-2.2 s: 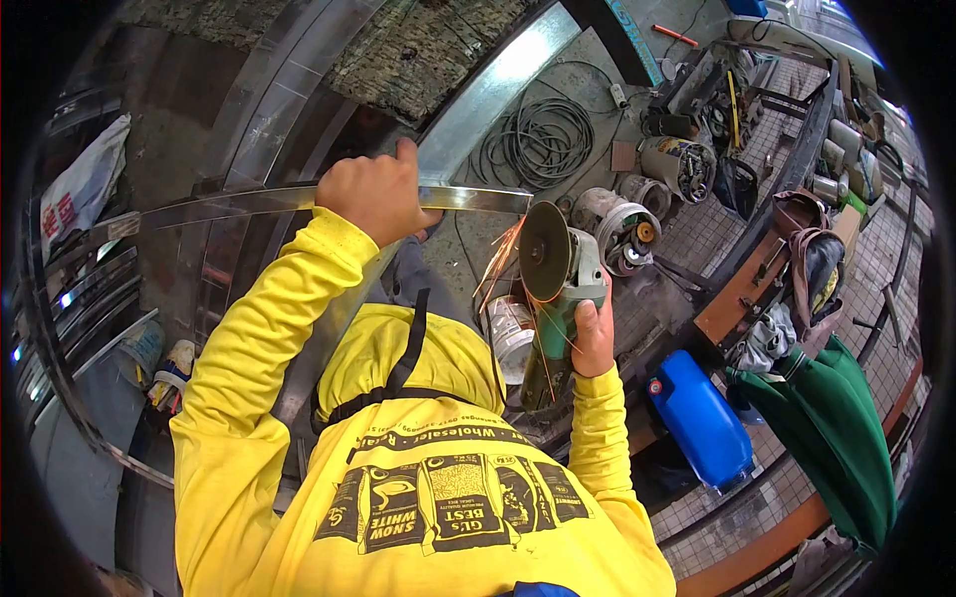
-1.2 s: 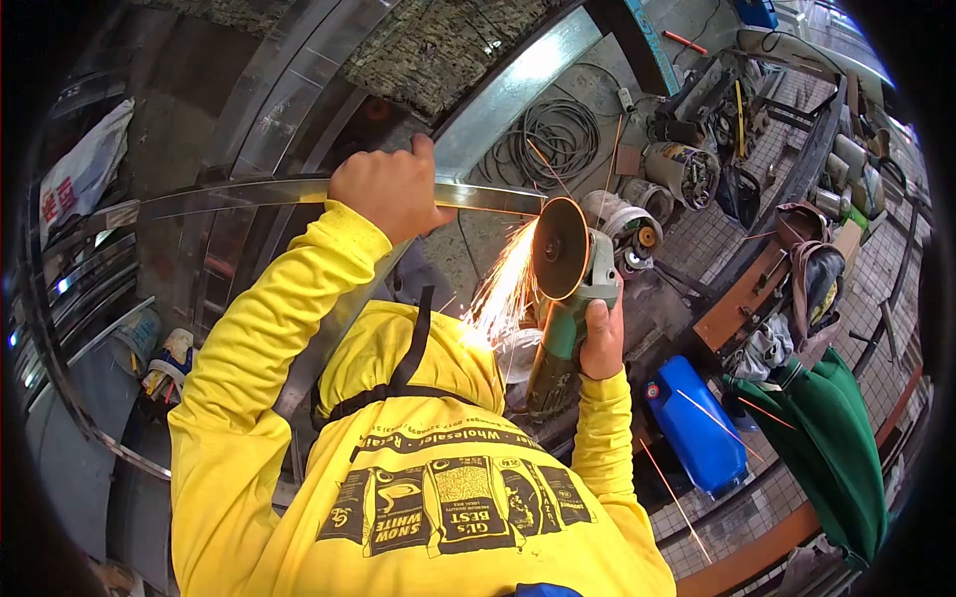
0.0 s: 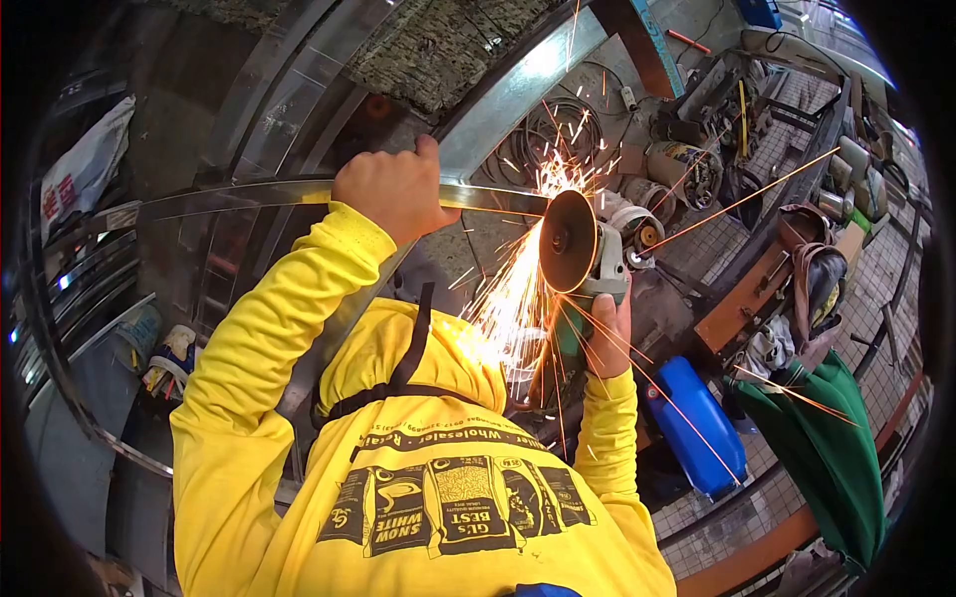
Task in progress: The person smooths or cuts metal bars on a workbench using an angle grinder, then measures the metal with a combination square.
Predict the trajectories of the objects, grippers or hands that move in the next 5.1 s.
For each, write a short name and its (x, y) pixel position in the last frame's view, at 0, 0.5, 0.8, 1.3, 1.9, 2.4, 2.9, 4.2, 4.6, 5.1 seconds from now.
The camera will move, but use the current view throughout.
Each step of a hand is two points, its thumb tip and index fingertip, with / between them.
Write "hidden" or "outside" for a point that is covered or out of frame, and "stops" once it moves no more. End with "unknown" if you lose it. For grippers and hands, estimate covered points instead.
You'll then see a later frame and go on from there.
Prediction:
green angle grinder: (581, 288) (581, 287) (582, 287) (583, 285) (585, 283) (604, 300) (572, 311) (572, 295) stops
left hand: (454, 217)/(416, 156) (456, 223)/(413, 162) (455, 222)/(413, 163) (454, 216)/(415, 162) (451, 215)/(414, 162) (468, 231)/(456, 124) (447, 221)/(420, 130) (451, 226)/(419, 136) stops
right hand: (608, 293)/(601, 256) (607, 292)/(606, 254) (608, 293)/(605, 251) (607, 290)/(605, 249) (613, 283)/(608, 243) (645, 314)/(615, 269) (604, 329)/(605, 270) (597, 315)/(599, 261) (600, 309)/(603, 259) (601, 305)/(603, 258)

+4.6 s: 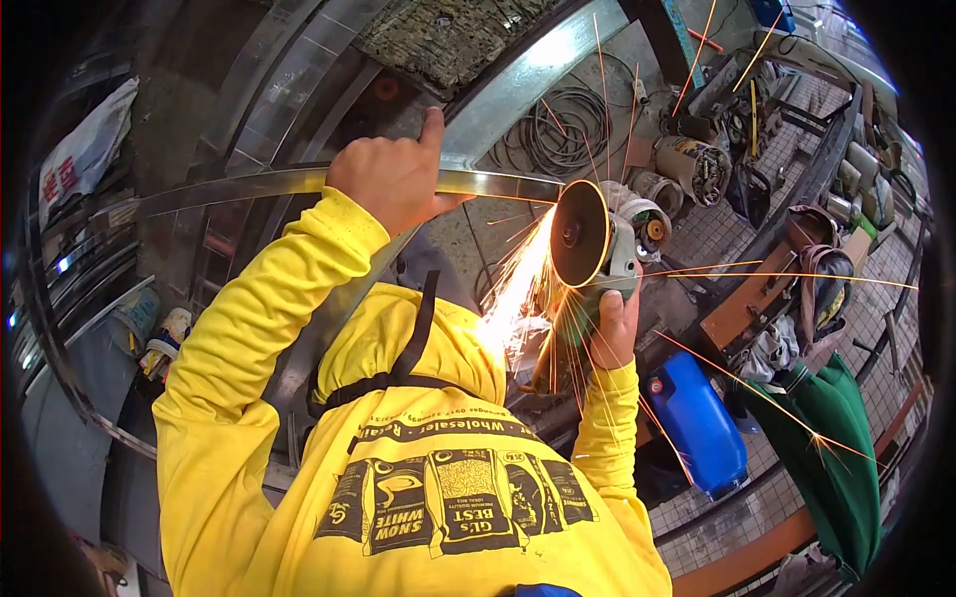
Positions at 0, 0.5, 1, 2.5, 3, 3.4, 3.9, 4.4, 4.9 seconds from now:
green angle grinder: (590, 278) (590, 277) (591, 276) (596, 269) (597, 269) (601, 264) (606, 297) (580, 298) (578, 291)
left hand: (464, 205)/(432, 111) (464, 204)/(430, 112) (463, 201)/(432, 112) (463, 201)/(431, 116) (463, 198)/(431, 117) (460, 206)/(429, 117) (468, 211)/(469, 117) (452, 199)/(439, 107) (451, 201)/(437, 110)
right hand: (615, 296)/(617, 246) (617, 292)/(617, 244) (618, 293)/(618, 242) (623, 279)/(625, 233) (622, 279)/(623, 235) (629, 270)/(616, 233) (645, 316)/(626, 259) (616, 314)/(606, 257) (611, 306)/(609, 250)

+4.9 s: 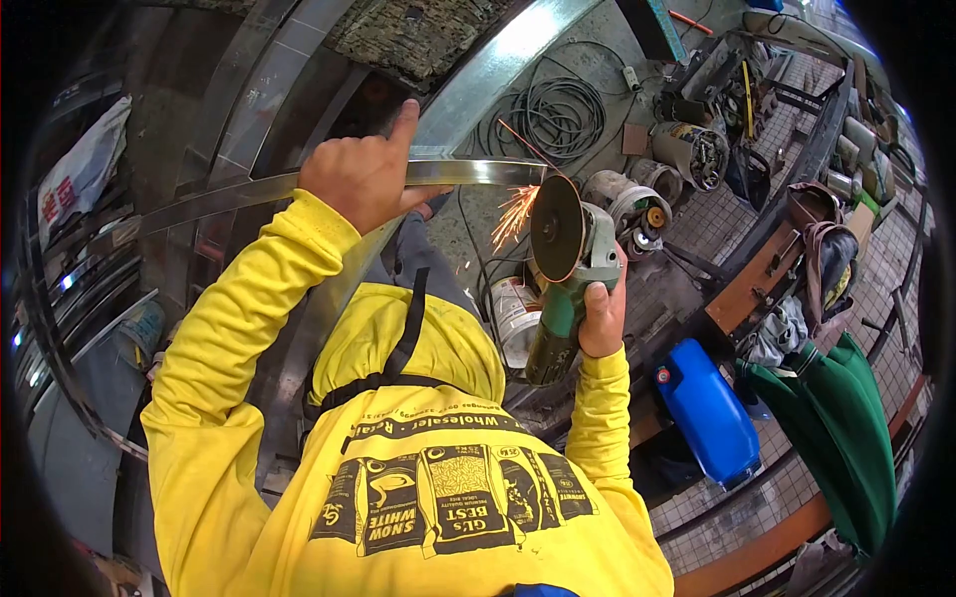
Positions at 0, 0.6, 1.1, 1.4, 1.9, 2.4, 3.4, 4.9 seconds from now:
green angle grinder: (569, 276) (576, 265) (582, 259) (582, 260) (584, 259) (583, 258) (586, 255) (567, 293)
right hand: (603, 288)/(600, 232) (605, 277)/(606, 231) (612, 273)/(611, 223) (610, 275)/(611, 224) (609, 273)/(612, 225) (610, 268)/(612, 220) (612, 262)/(615, 217) (602, 312)/(600, 251)

